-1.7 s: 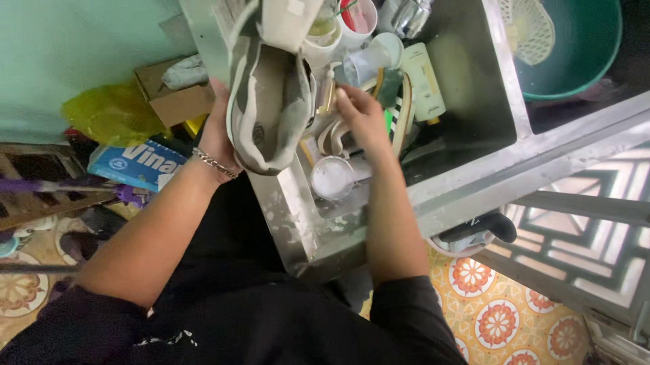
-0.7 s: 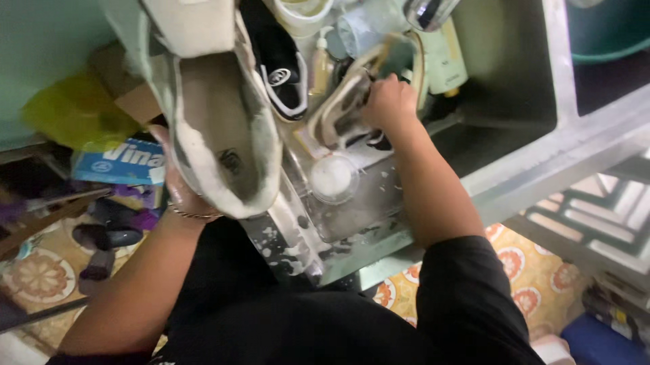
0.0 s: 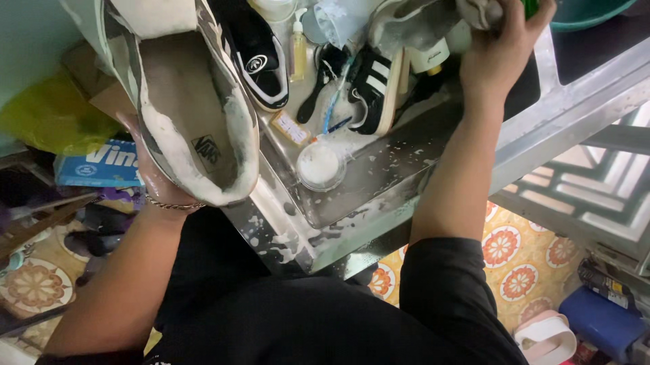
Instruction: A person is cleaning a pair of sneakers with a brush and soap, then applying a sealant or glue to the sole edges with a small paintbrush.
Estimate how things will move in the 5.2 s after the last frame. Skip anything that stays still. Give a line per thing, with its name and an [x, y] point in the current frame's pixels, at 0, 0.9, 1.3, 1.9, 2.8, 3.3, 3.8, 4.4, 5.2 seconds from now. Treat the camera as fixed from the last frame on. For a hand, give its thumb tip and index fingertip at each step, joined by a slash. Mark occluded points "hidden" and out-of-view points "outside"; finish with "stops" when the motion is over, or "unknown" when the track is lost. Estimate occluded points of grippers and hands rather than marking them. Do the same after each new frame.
grey-brown Vans sneaker with white sole: [181, 86] [178, 87] [182, 79] [179, 61] [167, 67] [165, 71] [174, 85] [179, 96] [148, 108]
grey-brown Vans sneaker with white sole: [432, 22] [413, 21] [412, 15] [413, 11] [488, 30] [462, 14] [418, 29] stops
black sneaker with three white stripes: [374, 91] [374, 91] [374, 91] [374, 91] [374, 91] [374, 91] [374, 91] [374, 91] [338, 123]
left hand: [118, 126]/[181, 85] [124, 118]/[191, 83] [119, 119]/[187, 82] [132, 102]/[184, 79] [136, 124]/[194, 96] [131, 122]/[192, 92] [134, 121]/[192, 90] [113, 117]/[162, 75] [88, 139]/[149, 117]
right hand: [485, 37]/[493, 2] [439, 8]/outside [385, 14]/[425, 24] [372, 32]/[391, 11] [462, 54]/[495, 79] [437, 50]/[471, 48] [370, 83]/[417, 77] [340, 125]/[341, 123] [339, 93]/[341, 93]

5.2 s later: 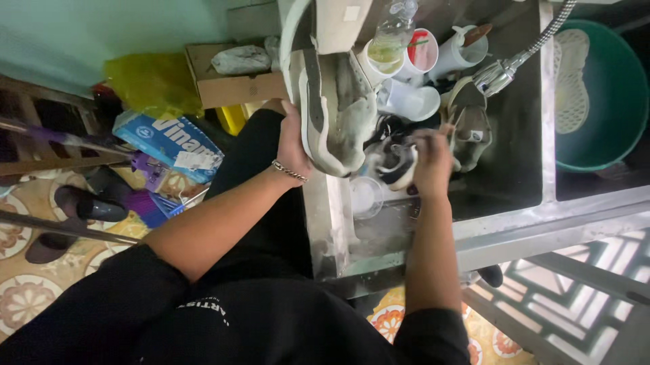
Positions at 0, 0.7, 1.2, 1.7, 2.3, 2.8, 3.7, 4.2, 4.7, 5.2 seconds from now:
grey-brown Vans sneaker with white sole: [327, 86] [282, 74] [255, 32] outside outside outside [270, 0] stops
thin blue paintbrush with orange bristles: [421, 147] [442, 210] [448, 190] outside outside outside [378, 15] [374, 18] [365, 8] outside
black sneaker with three white stripes: [398, 162] [390, 149] stops
left hand: [283, 88]/[318, 93] [267, 108]/[280, 86] [241, 74]/[262, 53] [241, 42]/[257, 22] [247, 37]/[262, 17] [244, 33]/[264, 12] [251, 26]/[266, 23] [247, 23]/[267, 18] [249, 23]/[270, 15] [246, 30]/[272, 23]
right hand: [420, 136]/[418, 138] [469, 202]/[473, 188] [446, 154]/[436, 144] outside outside outside [411, 26]/[412, 34] [402, 26]/[408, 35] [398, 17]/[404, 28] outside

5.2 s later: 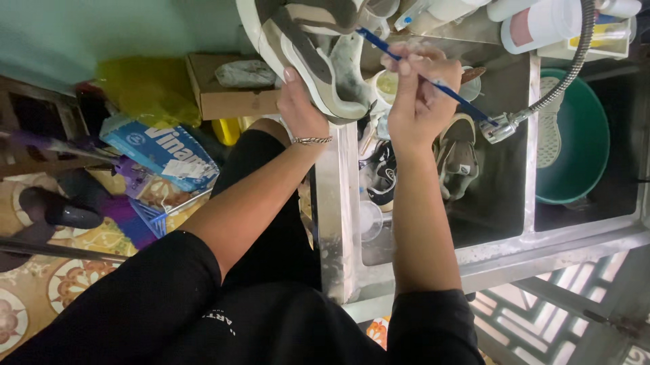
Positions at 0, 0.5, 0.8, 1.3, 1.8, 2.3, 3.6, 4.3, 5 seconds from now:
thin blue paintbrush with orange bristles: [421, 76] [460, 20] outside [470, 85] [464, 87] [469, 90] [464, 69] [459, 97] [480, 114]
right hand: [407, 64]/[414, 70] [463, 17]/[457, 15] outside [480, 76]/[480, 81] [454, 78]/[462, 79] [457, 78]/[469, 82] [496, 67]/[494, 70] [470, 90]/[467, 95] [483, 104]/[491, 107]

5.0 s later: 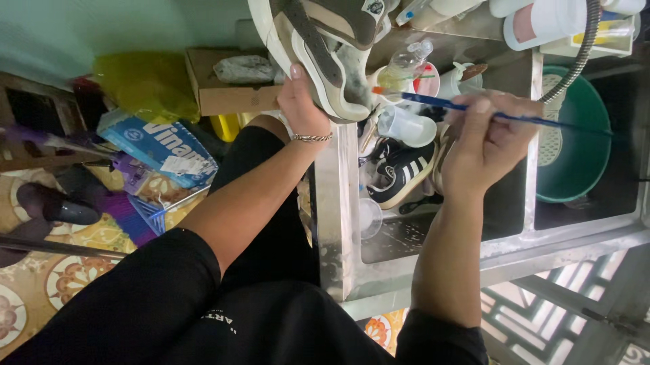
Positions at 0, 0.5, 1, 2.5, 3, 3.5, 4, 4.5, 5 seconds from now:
grey-brown Vans sneaker with white sole: [318, 48] [319, 43] [274, 79] [302, 122] [303, 122] [307, 122] [311, 121] [318, 141] [317, 144]
thin blue paintbrush with orange bristles: [482, 112] [500, 89] outside [433, 153] [437, 166] [437, 157] [420, 155] [361, 201] [335, 241]
left hand: [295, 70]/[309, 53] [298, 74]/[307, 54] [315, 119]/[290, 99] [339, 152]/[320, 128] [342, 150]/[321, 125] [345, 147]/[323, 120] [350, 144]/[326, 112] [229, 189]/[287, 166] [288, 193]/[298, 184]
right hand: [485, 101]/[493, 104] [484, 75]/[489, 77] outside [431, 147]/[435, 149] [434, 158]/[438, 160] [429, 144]/[426, 153] [353, 135]/[394, 99] [314, 193]/[317, 193] [323, 235]/[315, 226]

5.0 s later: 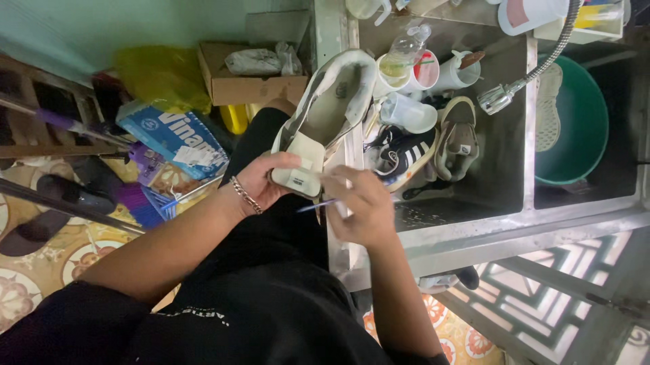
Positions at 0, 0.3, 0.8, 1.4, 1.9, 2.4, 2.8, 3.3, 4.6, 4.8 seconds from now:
grey-brown Vans sneaker with white sole: [323, 120] [320, 115] [309, 81] [311, 73] [314, 78] [315, 80] [314, 79] [315, 74] stops
thin blue paintbrush with orange bristles: [340, 201] [483, 138] outside outside [438, 21] [420, 33] [439, 35] outside outside outside
left hand: [296, 164]/[306, 158] [303, 161]/[307, 144] [299, 130]/[293, 104] [306, 128]/[300, 92] [311, 131]/[302, 91] [315, 133]/[304, 97] [322, 131]/[299, 96] [313, 127]/[306, 90] stops
right hand: [330, 197]/[322, 186] [468, 121]/[455, 110] outside outside [431, 13]/[436, 17] [413, 26]/[419, 28] [430, 22]/[431, 33] outside outside outside

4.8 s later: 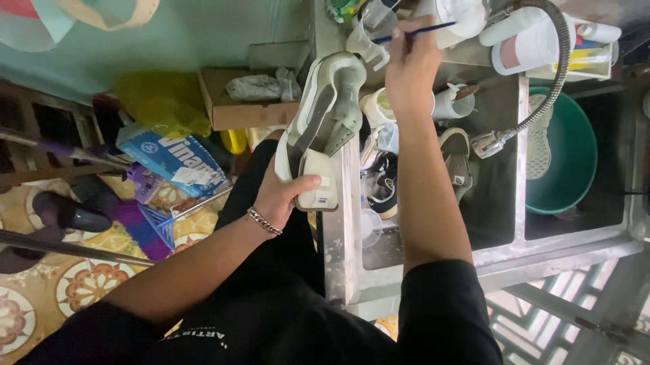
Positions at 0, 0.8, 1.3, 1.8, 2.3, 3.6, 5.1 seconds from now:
grey-brown Vans sneaker with white sole: [321, 127] [324, 129] [323, 128] [321, 130] [320, 128] [307, 125] [310, 130]
thin blue paintbrush with orange bristles: [411, 33] [440, 139] [408, 150] [404, 142] [405, 147] [421, 34] [425, 75]
left hand: [319, 178]/[313, 141] [331, 183]/[309, 146] [330, 184]/[306, 149] [332, 180]/[309, 147] [330, 180]/[309, 148] [294, 172]/[304, 156] [279, 170]/[295, 166]
right hand: [401, 35]/[402, 31] [441, 129]/[446, 137] [400, 145]/[405, 164] [390, 130]/[397, 147] [407, 141]/[408, 156] [414, 34]/[411, 37] [413, 70]/[425, 74]

